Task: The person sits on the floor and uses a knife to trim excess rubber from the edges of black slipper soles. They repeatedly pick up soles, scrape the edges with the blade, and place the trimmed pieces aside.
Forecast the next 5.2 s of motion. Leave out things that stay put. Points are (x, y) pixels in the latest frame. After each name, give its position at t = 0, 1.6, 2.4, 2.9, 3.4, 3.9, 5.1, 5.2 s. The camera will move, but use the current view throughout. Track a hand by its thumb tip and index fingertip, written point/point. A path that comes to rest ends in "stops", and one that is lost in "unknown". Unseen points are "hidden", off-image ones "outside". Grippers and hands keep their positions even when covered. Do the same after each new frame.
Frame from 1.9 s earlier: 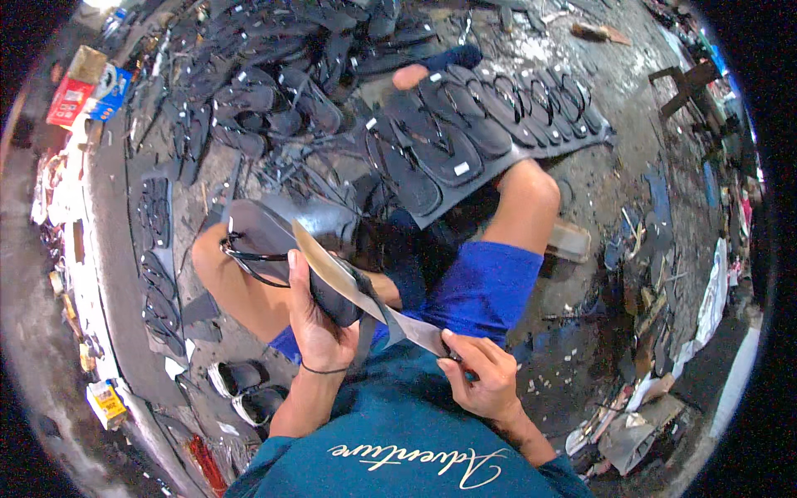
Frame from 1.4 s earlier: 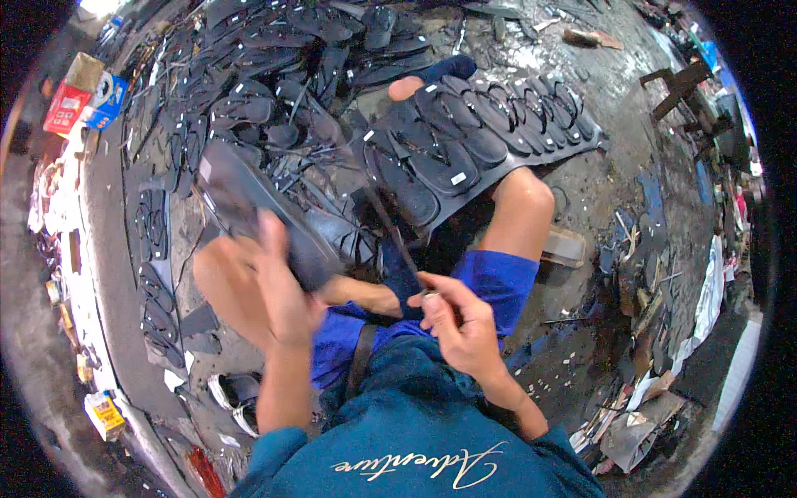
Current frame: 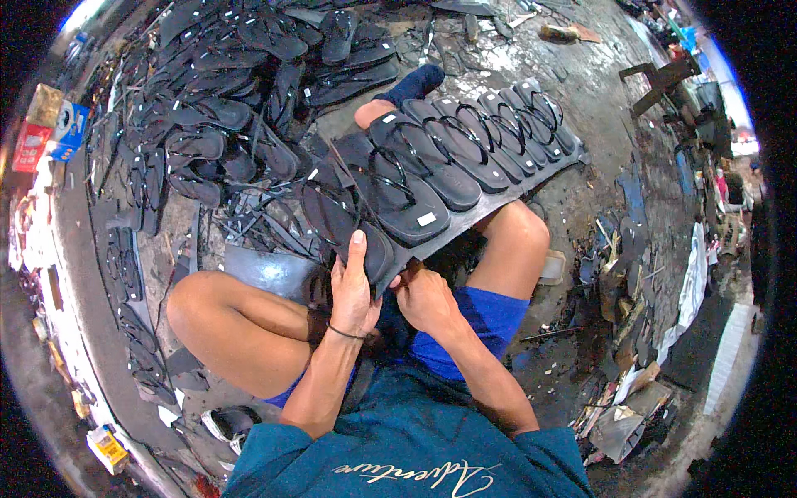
long knife with orange handle: (364, 205) (327, 390) (255, 251) (325, 391) (268, 348) (334, 386) (247, 311) (270, 294)
black flip-flop: (346, 228) (262, 365) (309, 427) (273, 430) (297, 441) (247, 463) (269, 487) (273, 453)
left hand: (356, 233)/(377, 237) (279, 372)/(300, 366) (271, 354)/(275, 318) (200, 348)/(210, 323) (241, 370)/(233, 331) (246, 408)/(236, 357) (349, 470)/(345, 438) (264, 398)/(298, 365)
right hand: (397, 284)/(408, 284) (406, 419)/(400, 396) (322, 346)/(321, 319) (394, 421)/(392, 400) (357, 384)/(351, 358) (411, 412)/(408, 393) (366, 400)/(347, 343) (380, 398)/(366, 340)

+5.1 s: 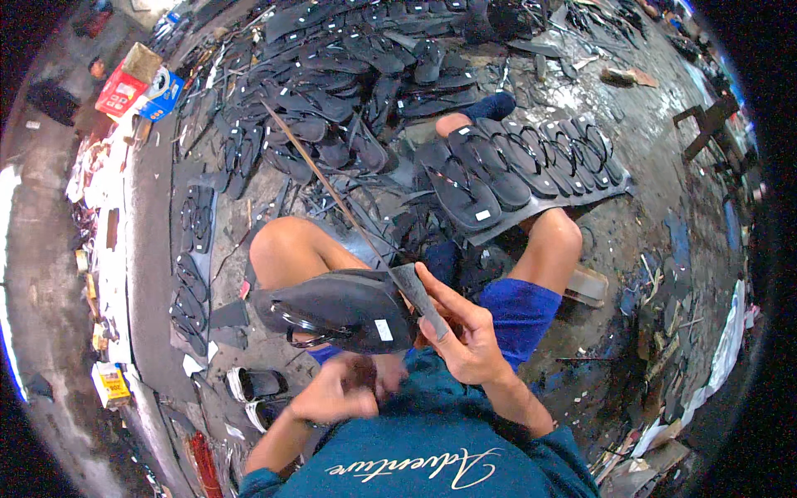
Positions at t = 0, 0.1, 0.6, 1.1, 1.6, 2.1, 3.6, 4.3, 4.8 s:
long knife with orange handle: (351, 218) (371, 214) (430, 335) (409, 295) (384, 311) (379, 326) (395, 317) (413, 312) (525, 259)
black flip-flop: (336, 311) (342, 302) (358, 274) (359, 310) (325, 337) (339, 360) (345, 276) (333, 253) hidden
left hand: (379, 405)/(385, 377) (330, 307)/(368, 293) (353, 278)/(377, 274) (374, 337)/(380, 318) (288, 264)/(312, 259) (326, 317)/(342, 309) (355, 299)/(379, 299) (340, 267)/(357, 261) (488, 197)/(489, 197)
right hand: (424, 321)/(421, 266) (435, 326)/(435, 273) (470, 382)/(479, 364) (415, 298)/(415, 282) (436, 355)/(442, 334) (458, 365)/(463, 337) (440, 363)/(447, 345) (434, 317)/(436, 298) (500, 313)/(511, 295)

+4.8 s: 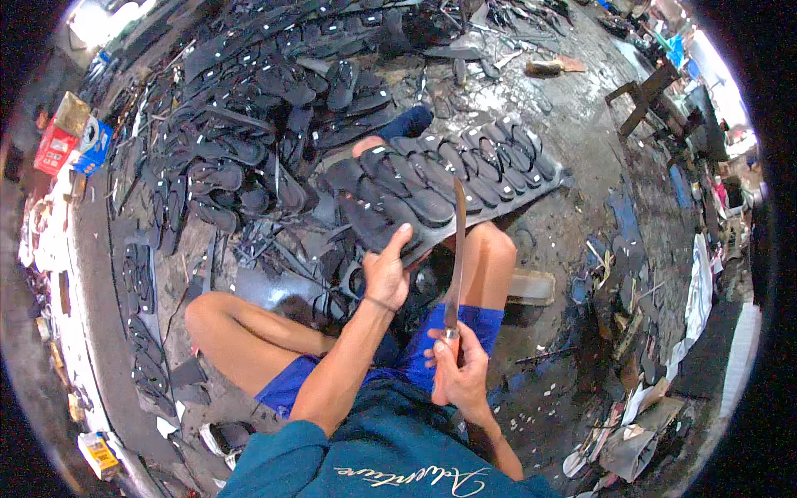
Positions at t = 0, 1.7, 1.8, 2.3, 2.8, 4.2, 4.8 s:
long knife with orange handle: (455, 284) (322, 209) (342, 228) (313, 397) (248, 307) (270, 284) (374, 387)
black flip-flop: (371, 212) (279, 276) (237, 341) (271, 403) (293, 413) (266, 392) (274, 336)
rubber sheet with a row of flip-flops: (455, 181) (439, 195) stops
left hand: (405, 227)/(407, 226) (246, 364)/(222, 344) (194, 378)/(164, 351) (219, 362)/(223, 347) (254, 377)/(247, 335) (276, 420)/(294, 388) (280, 349)/(289, 333)
right hand: (438, 343)/(446, 322) (337, 246)/(339, 241) (355, 268)/(354, 255) (377, 422)/(371, 403) (322, 351)/(319, 329) (356, 387)/(352, 330) (421, 421)/(423, 401)

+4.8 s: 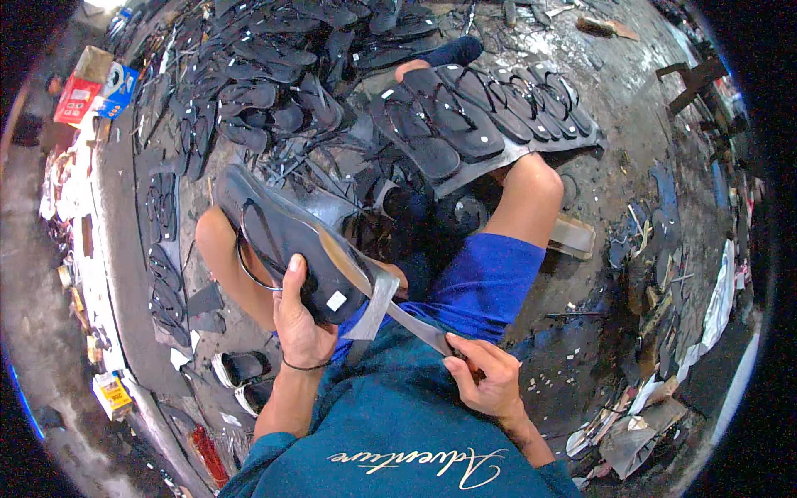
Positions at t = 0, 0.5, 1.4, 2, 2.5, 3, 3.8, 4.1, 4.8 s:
long knife with orange handle: (398, 314) (330, 289) (321, 143) (342, 304) (310, 287) (436, 105) (380, 281) (352, 303) (505, 203)
black flip-flop: (293, 247) (285, 268) (324, 295) (278, 331) (285, 334) (239, 203) (292, 244) (296, 273) (255, 24)
left hand: (297, 260)/(309, 244) (283, 296)/(305, 284) (333, 332)/(324, 301) (236, 253)/(256, 245) (298, 299)/(309, 287) (277, 264)/(291, 243) (319, 265)/(333, 247) (333, 311)/(337, 293) (398, 132)/(409, 140)
right hand: (446, 359)/(451, 335) (391, 335)/(389, 312) (332, 204)/(344, 204) (402, 338)/(403, 315) (403, 321)/(401, 288) (475, 219)/(464, 195) (440, 342)/(450, 319) (410, 351)/(415, 330) (485, 259)/(490, 240)

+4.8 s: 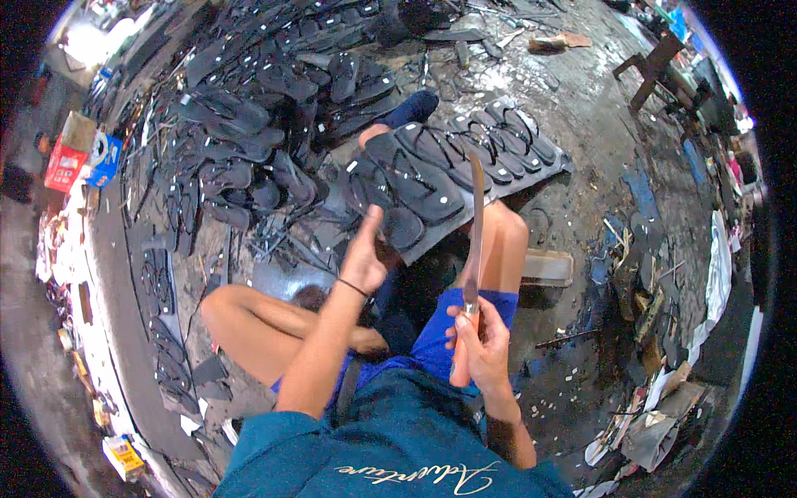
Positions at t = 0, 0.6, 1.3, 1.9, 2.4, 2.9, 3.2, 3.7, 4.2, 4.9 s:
long knife with orange handle: (474, 261) (388, 234) (377, 217) (358, 195) (321, 179) (345, 385) (314, 352) (262, 301) (256, 273) (300, 353)
black flip-flop: (384, 205) (329, 189) (355, 223) (349, 222) (302, 261) (289, 325) (290, 326) (269, 335) (306, 362) (302, 388)
rubber sheet with a row of flip-flops: (455, 174) (437, 167) (446, 178) (446, 175) stops
left hand: (369, 207)/(381, 211) (339, 192)/(358, 205) (366, 227)/(387, 234) (351, 229)/(371, 237) (327, 303)/(334, 285) (287, 359)/(324, 364) (291, 360)/(318, 356) (262, 355)/(295, 350) (251, 329)/(254, 306) (243, 343)/(244, 323)
right hand: (461, 316)/(466, 296) (406, 303)/(413, 299) (395, 280)/(399, 262) (378, 228)/(385, 210) (342, 204)/(345, 205) (414, 408)/(405, 386) (377, 381)/(372, 358) (308, 323)/(303, 298) (328, 342)/(331, 316) (371, 389)/(369, 365)

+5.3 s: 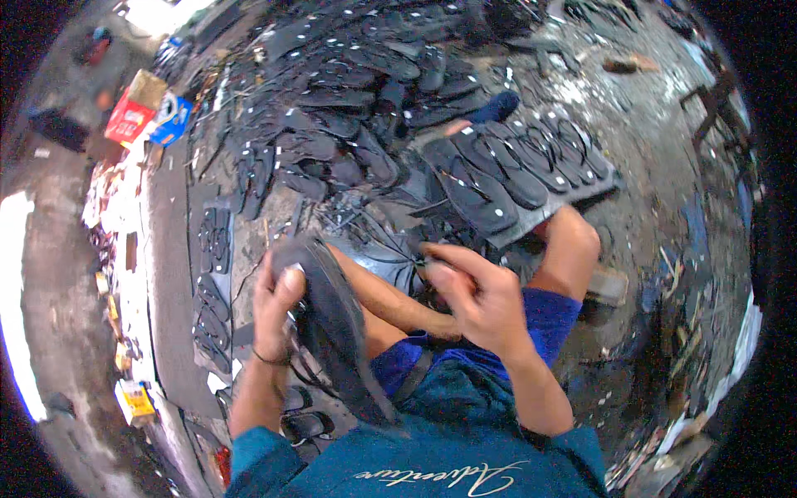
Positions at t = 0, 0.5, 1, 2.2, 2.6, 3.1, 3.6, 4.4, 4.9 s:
long knife with orange handle: (405, 258) (421, 377) (372, 366) (446, 353) (416, 320) (398, 323) (395, 354) (350, 208) (438, 354)
black flip-flop: (339, 330) (362, 386) (387, 388) (378, 305) (370, 330) (347, 361) (359, 383) (338, 323) (358, 297)
left hand: (311, 275)/(305, 244) (369, 377)/(366, 346) (405, 415)/(399, 388) (375, 309)/(393, 302) (390, 363)/(393, 342) (320, 300)/(336, 292) (360, 357)/(379, 344) (385, 432)/(390, 392) (348, 298)/(381, 293)
right hand: (437, 278)/(436, 255) (501, 399)/(499, 377) (444, 391)/(437, 365) (482, 398)/(490, 377) (435, 335)/(433, 321) (457, 370)/(462, 345) (475, 385)/(481, 355) (443, 337)/(441, 285) (477, 391)/(488, 370)

